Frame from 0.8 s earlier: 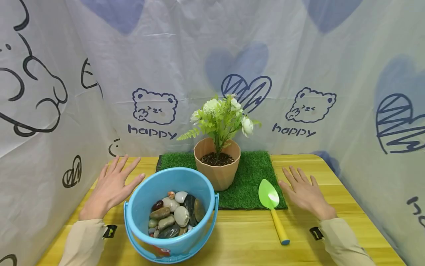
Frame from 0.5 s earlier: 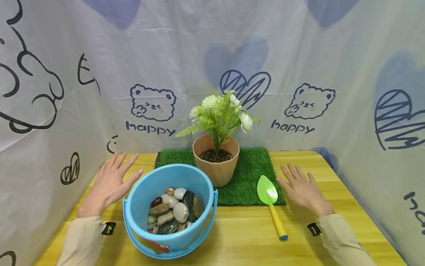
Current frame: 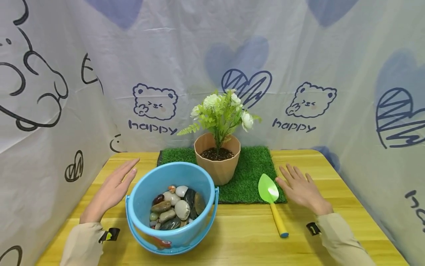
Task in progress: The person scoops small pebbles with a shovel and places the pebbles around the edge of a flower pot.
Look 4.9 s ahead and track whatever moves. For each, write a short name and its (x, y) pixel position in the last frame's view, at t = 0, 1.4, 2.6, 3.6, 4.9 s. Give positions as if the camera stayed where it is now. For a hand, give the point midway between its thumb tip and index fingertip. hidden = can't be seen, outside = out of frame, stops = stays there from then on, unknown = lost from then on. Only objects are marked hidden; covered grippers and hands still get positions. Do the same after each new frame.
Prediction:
blue plastic bucket: (173, 207) (174, 206) (205, 205) (226, 204) (225, 205)
green toy shovel with yellow handle: (272, 202) (272, 202) (272, 203) (276, 195) (252, 167)
left hand: (140, 162) (143, 180) (173, 178) (193, 176) (192, 176)
right hand: (274, 171) (269, 184) (270, 206) (277, 198) (257, 172)

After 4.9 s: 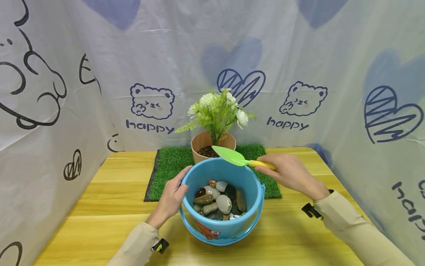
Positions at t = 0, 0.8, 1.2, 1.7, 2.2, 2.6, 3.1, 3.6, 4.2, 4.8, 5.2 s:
green toy shovel with yellow handle: (246, 163) (235, 182) (230, 191) (227, 199) (223, 196) (226, 188) (227, 183) (229, 176) (231, 178) (237, 170) (237, 160)
oblong brown pebble: (204, 199) (204, 199) (204, 199) (204, 199) (204, 197) (202, 193) (201, 185) (202, 177) (204, 178) (211, 169) (210, 158)
right hand: (252, 167) (242, 182) (238, 189) (235, 195) (230, 193) (232, 187) (233, 181) (234, 173) (236, 174) (243, 168) (242, 159)

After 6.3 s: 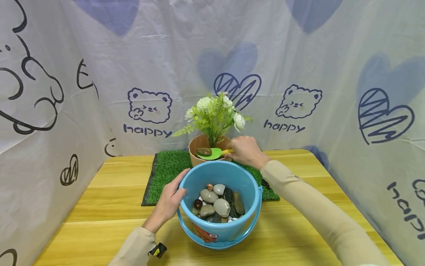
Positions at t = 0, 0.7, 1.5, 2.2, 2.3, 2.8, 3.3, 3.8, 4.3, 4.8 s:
green toy shovel with yellow handle: (222, 153) (218, 155) (220, 152) (224, 155) (225, 155) (228, 157) (229, 161) (232, 170) (234, 182) (236, 190)
right hand: (226, 154) (221, 155) (222, 153) (228, 157) (229, 158) (232, 159) (234, 163) (236, 170) (239, 179) (244, 183)

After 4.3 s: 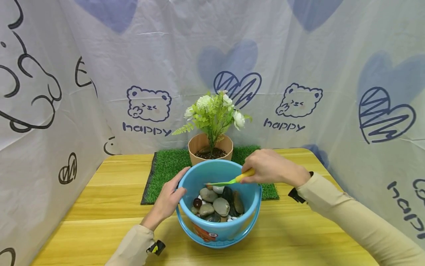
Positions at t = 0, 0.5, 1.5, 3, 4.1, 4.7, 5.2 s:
green toy shovel with yellow handle: (234, 181) (236, 189) (229, 189) (229, 179) (235, 175) (239, 167) (236, 154)
small pale gray pebble: (218, 189) (218, 189) (220, 184) (203, 177) (206, 172) (210, 163) (210, 148)
right hand: (239, 178) (244, 182) (236, 181) (236, 179) (240, 175) (244, 168) (240, 156)

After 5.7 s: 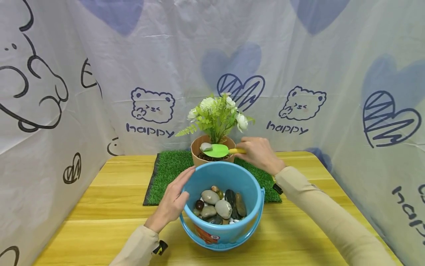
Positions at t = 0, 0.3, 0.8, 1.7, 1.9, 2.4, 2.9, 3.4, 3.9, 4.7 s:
green toy shovel with yellow handle: (228, 151) (226, 152) (221, 153) (224, 153) (225, 153) (231, 154) (235, 158) (239, 162) (241, 165) (237, 183)
right hand: (232, 153) (229, 153) (226, 154) (226, 153) (230, 154) (238, 158) (240, 161) (243, 164) (245, 168) (242, 183)

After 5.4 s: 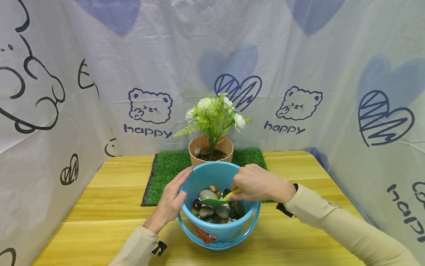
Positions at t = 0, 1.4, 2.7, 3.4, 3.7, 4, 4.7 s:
green toy shovel with yellow handle: (225, 199) (225, 195) (227, 186) (231, 176) (231, 176) (235, 172) (239, 155)
oval gray-beige pebble: (208, 195) (210, 193) (208, 184) (210, 176) (210, 175) (212, 171) (220, 151)
right hand: (234, 194) (233, 192) (233, 185) (235, 174) (236, 174) (239, 172) (243, 155)

